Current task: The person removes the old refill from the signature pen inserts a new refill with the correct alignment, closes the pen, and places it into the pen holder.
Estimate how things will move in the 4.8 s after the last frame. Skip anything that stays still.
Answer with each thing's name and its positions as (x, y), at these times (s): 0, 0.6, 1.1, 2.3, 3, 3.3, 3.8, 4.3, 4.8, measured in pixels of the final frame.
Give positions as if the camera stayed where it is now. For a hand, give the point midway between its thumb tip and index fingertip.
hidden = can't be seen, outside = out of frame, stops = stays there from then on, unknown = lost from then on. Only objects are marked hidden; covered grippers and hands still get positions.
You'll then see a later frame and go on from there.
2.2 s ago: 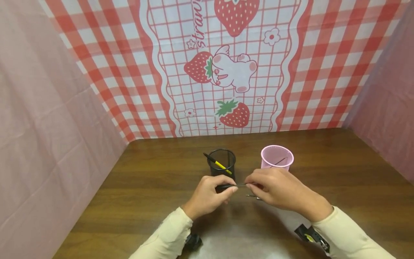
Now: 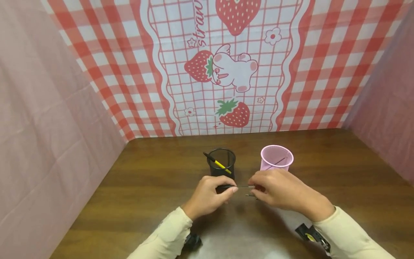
white pen barrel: (262, 198) (262, 198) (265, 198) (263, 198) (264, 193) (263, 191) (264, 190) (260, 185) (260, 184)
right hand: (254, 188) (265, 191) (270, 195) (274, 199) (275, 195) (275, 193) (273, 194) (270, 188) (269, 187)

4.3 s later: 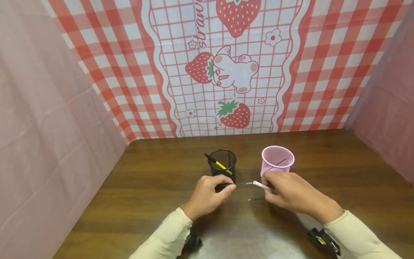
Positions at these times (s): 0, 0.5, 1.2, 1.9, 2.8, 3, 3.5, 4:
white pen barrel: (261, 186) (261, 185) (259, 184) (256, 184) (252, 185) (251, 186) stops
right hand: (271, 189) (270, 188) (267, 186) (259, 185) (256, 186) (256, 186) (254, 188) (253, 189)

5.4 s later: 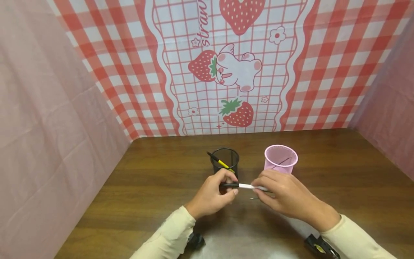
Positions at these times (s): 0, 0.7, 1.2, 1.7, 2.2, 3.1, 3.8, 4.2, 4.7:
right hand: (256, 188) (258, 186) (258, 185) (258, 186) (256, 188) (257, 189) (259, 186) stops

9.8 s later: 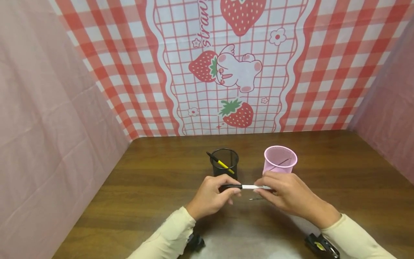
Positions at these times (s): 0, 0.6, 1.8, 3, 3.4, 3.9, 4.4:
black pen grip section: (232, 187) (231, 187) (230, 187) (231, 179) (229, 181) (231, 179) (229, 177)
left hand: (244, 188) (244, 188) (243, 188) (243, 182) stops

